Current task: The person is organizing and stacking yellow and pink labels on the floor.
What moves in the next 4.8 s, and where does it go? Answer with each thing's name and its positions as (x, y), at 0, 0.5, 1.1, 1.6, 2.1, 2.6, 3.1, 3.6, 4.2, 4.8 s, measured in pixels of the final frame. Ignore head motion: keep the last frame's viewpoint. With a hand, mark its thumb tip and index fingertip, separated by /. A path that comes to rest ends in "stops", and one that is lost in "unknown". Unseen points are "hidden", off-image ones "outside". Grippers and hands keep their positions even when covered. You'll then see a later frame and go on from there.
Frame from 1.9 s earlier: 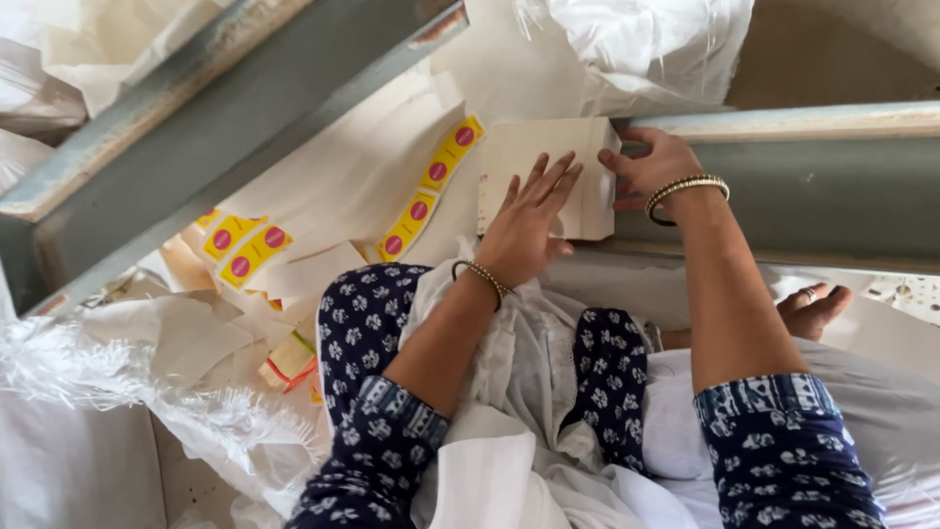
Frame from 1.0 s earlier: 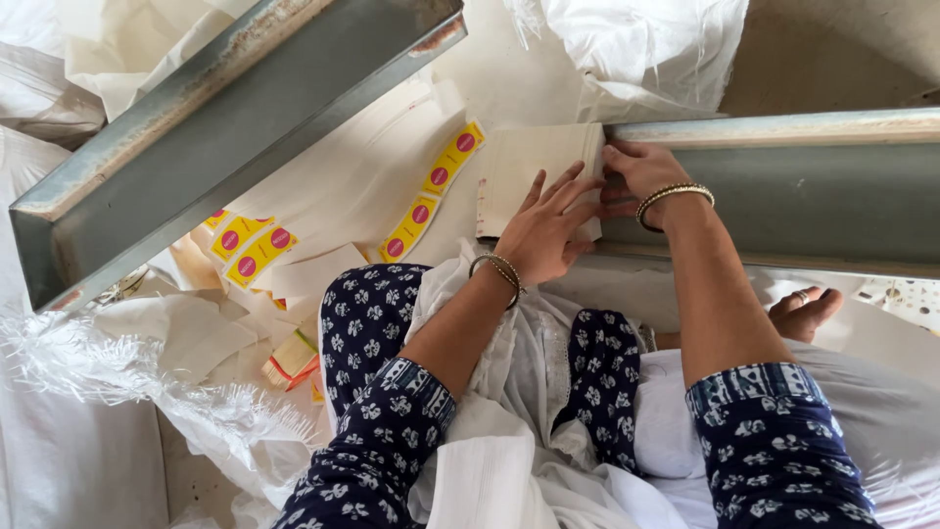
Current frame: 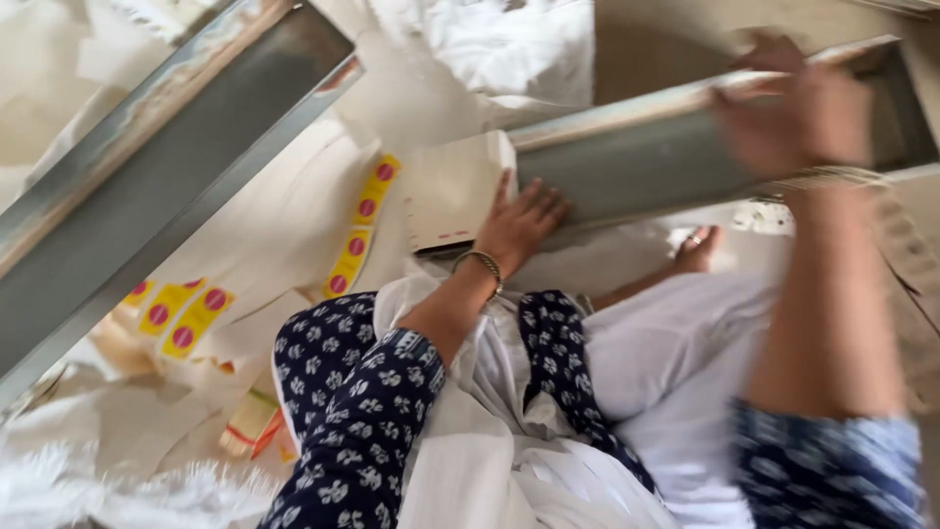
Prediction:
empty grey metal tray: (139, 206) (139, 206) (139, 206) (139, 206) (139, 206) (139, 206) (139, 206) (139, 206) (142, 181) (157, 147)
wooden block: (908, 272) (878, 269) (912, 309) (899, 286) hidden hidden hidden hidden hidden hidden
thick cream stack of paper blanks: (458, 191) (469, 188) (485, 176) (509, 161) (508, 159) (508, 155) (507, 156) (505, 158) stops
left hand: (540, 224)/(567, 202) (539, 221)/(567, 195) (558, 224)/(586, 201) (562, 234)/(590, 182) (528, 213)/(537, 187) (535, 205)/(548, 166) (551, 209)/(549, 144) (532, 215)/(532, 142) (240, 189)/(205, 156) (183, 180)/(178, 173)
right hand: (707, 103)/(741, 78) (824, 293)/(930, 229) (836, 335)/outside (668, 150)/(668, 129) (535, 150)/(569, 158) (540, 146)/(558, 143) (551, 132)/(565, 120) (542, 140)/(560, 134) (564, 116)/(585, 90) (495, 176)/(497, 160)

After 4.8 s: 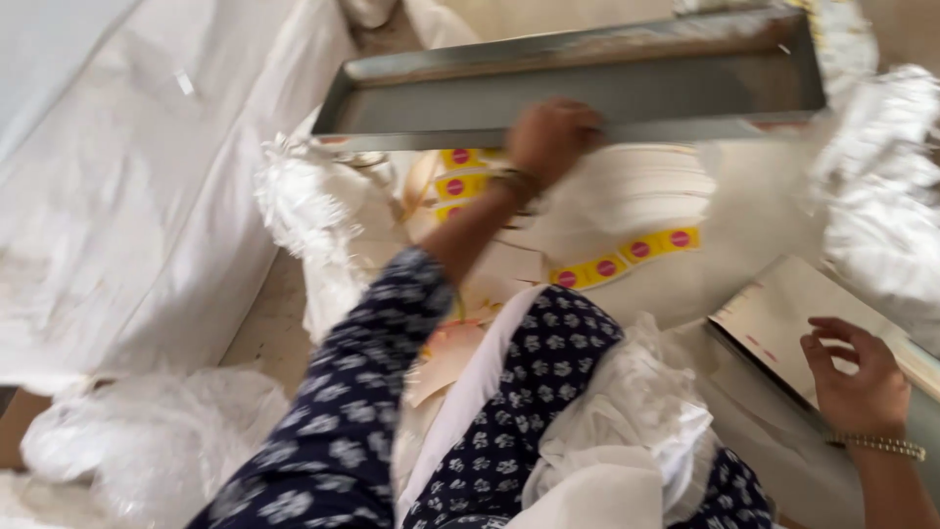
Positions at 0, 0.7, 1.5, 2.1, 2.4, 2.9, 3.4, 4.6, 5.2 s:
empty grey metal tray: (570, 88) (572, 100) (572, 100) (572, 100) (572, 100) (572, 100) (572, 100) (570, 107) (579, 90)
left hand: (593, 133)/(595, 126) (447, 188)/(443, 202) (438, 203)/(433, 194) (443, 225)/(434, 215) (436, 181)/(444, 185) (459, 178)/(453, 204) (479, 187)/(480, 194) (473, 200)/(469, 202) (462, 145)/(451, 97)
right hand: (804, 339)/(815, 328) (577, 248)/(580, 228) (482, 297)/(495, 294) (490, 257)/(497, 236) (492, 250)/(499, 228) (495, 246)/(502, 227) (528, 199)/(538, 150) (531, 169)/(523, 128) (545, 177)/(556, 128)

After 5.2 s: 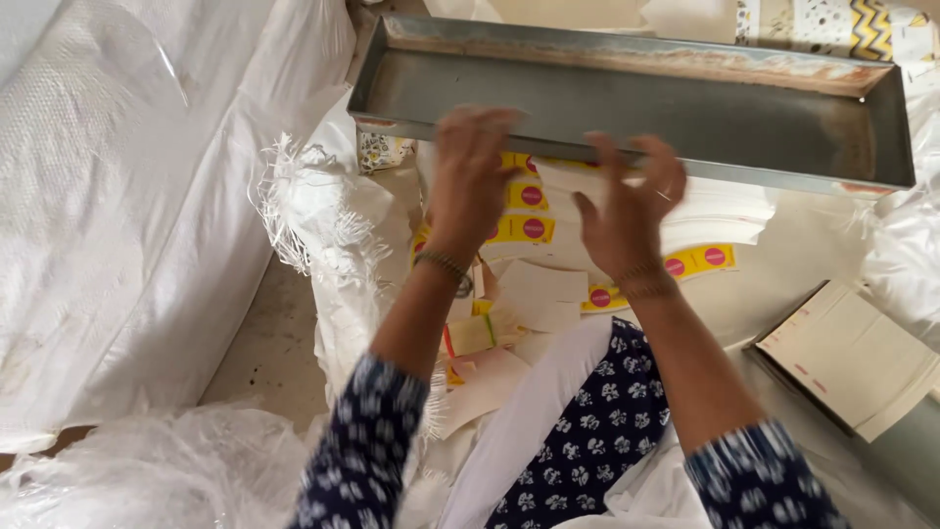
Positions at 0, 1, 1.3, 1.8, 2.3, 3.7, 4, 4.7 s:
empty grey metal tray: (632, 106) (594, 154) (569, 161) (494, 130) (474, 123) (531, 146) (531, 146) (523, 142)
stack of yellow and pink labels: hidden (742, 128) (742, 128) (742, 128) (742, 128) (742, 128) (743, 127) (711, 126)
left hand: (514, 170)/(512, 117) (461, 104)/(475, 100) (504, 158)/(473, 118) (449, 129)/(440, 104) (433, 95)/(436, 58) (756, 199)/(764, 146) (762, 188)/(773, 122) (678, 90)/(676, 47)
right hand: (595, 204)/(620, 154) (737, 284)/(731, 273) (641, 312)/(635, 288) (650, 196)/(682, 133) (621, 176)/(630, 117) (802, 164)/(786, 174) (828, 154)/(786, 155) (725, 120)/(736, 134)

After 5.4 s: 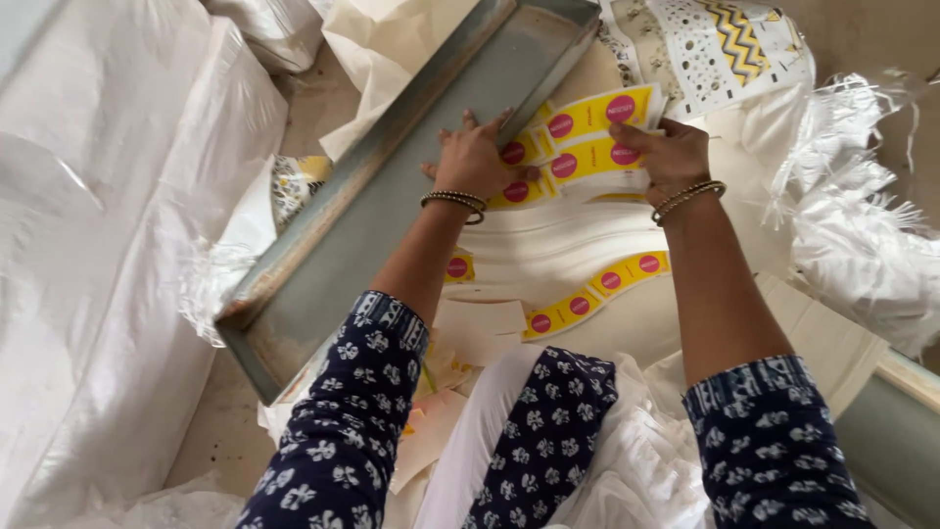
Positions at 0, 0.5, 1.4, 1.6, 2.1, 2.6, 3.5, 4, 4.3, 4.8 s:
empty grey metal tray: (404, 191) (400, 191) (394, 197) (388, 200) (403, 196) (365, 279) stops
stack of yellow and pink labels: (599, 138) (583, 129) (655, 89) (666, 105) (689, 412) (637, 426) (558, 526) (584, 519) (566, 518) (563, 509)
left hand: (541, 183)/(511, 110) (536, 182)/(505, 111) (522, 180)/(485, 113) (519, 181)/(482, 116) (502, 153)/(476, 123) (510, 308)/(529, 289) (546, 489)/(545, 434) (540, 519)/(522, 477) (551, 476)/(558, 448) (496, 438)/(517, 429)
right hand: (616, 127)/(624, 117) (608, 154)/(607, 134) (644, 101)/(656, 88) (673, 113)/(707, 67) (708, 394)/(711, 362) (659, 406)/(661, 374) (599, 477)/(594, 440) (585, 484)/(597, 455) (604, 479)/(598, 434) (623, 477)/(588, 453)

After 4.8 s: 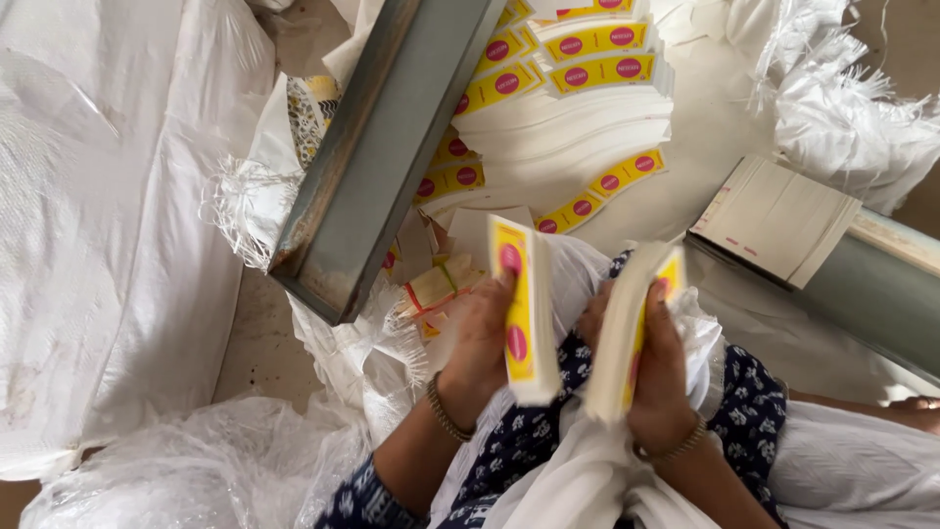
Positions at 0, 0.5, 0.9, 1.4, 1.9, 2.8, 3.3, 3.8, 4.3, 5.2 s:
stack of yellow and pink labels: (587, 320) (607, 298) (595, 304) (549, 311) (544, 324) (555, 325) (537, 304) (538, 303) (551, 316) (555, 295)
single yellow label with white back: hidden hidden hidden hidden hidden hidden hidden hidden outside (496, 164)
left hand: (520, 277)/(536, 275) (621, 310)/(602, 255) (570, 361)/(550, 279) (475, 314)/(476, 281) (539, 330)/(492, 266) (533, 338)/(542, 283) (450, 281)/(458, 249) (454, 313)/(464, 266) (546, 287)/(537, 255) unknown
right hand: (638, 293)/(603, 286) (653, 296)/(586, 269) (633, 318)/(619, 278) (541, 342)/(554, 268) (543, 341)/(547, 292) (550, 363)/(565, 271) (526, 327)/(550, 271) (530, 327)/(551, 276) (544, 344)/(559, 289) (543, 318)/(570, 274)

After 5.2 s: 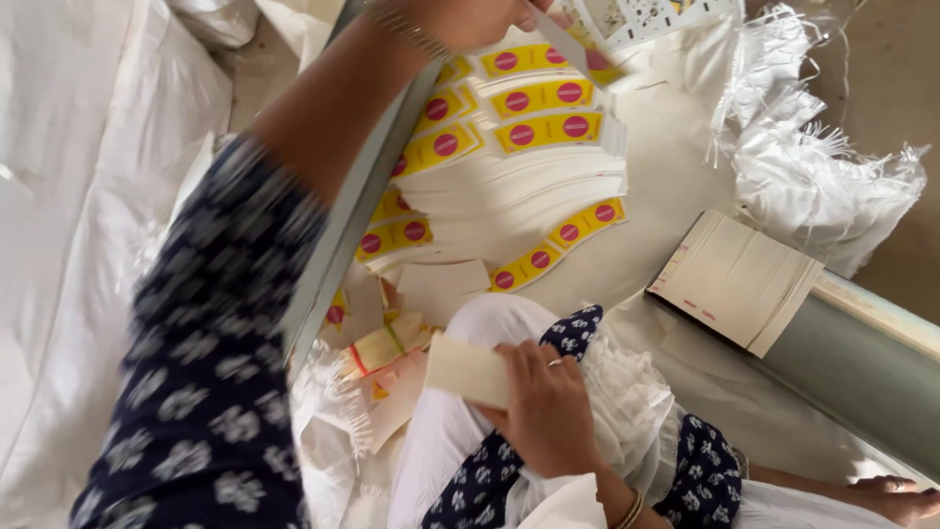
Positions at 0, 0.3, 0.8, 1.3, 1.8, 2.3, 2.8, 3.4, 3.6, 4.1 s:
stack of yellow and pink labels: (485, 375) (495, 350) (483, 371) (497, 362) (496, 351) (492, 356) (494, 359) (503, 381) stops
single yellow label with white back: (370, 279) (326, 386) (329, 485) (294, 478) (338, 483) (346, 427) (309, 494) stops
single yellow label with white back: hidden (440, 432) (468, 433) (480, 422) (496, 415) (486, 413) (481, 417) (399, 433) (391, 423) (469, 390)
right hand: (472, 398)/(500, 352) (468, 377)/(506, 326) (459, 412)/(511, 357) (462, 406)/(525, 351) (480, 390)/(530, 338) (471, 386)/(518, 347) (471, 380)/(520, 344) (479, 382)/(515, 340) (479, 382)/(519, 340) (509, 382)/(518, 340)

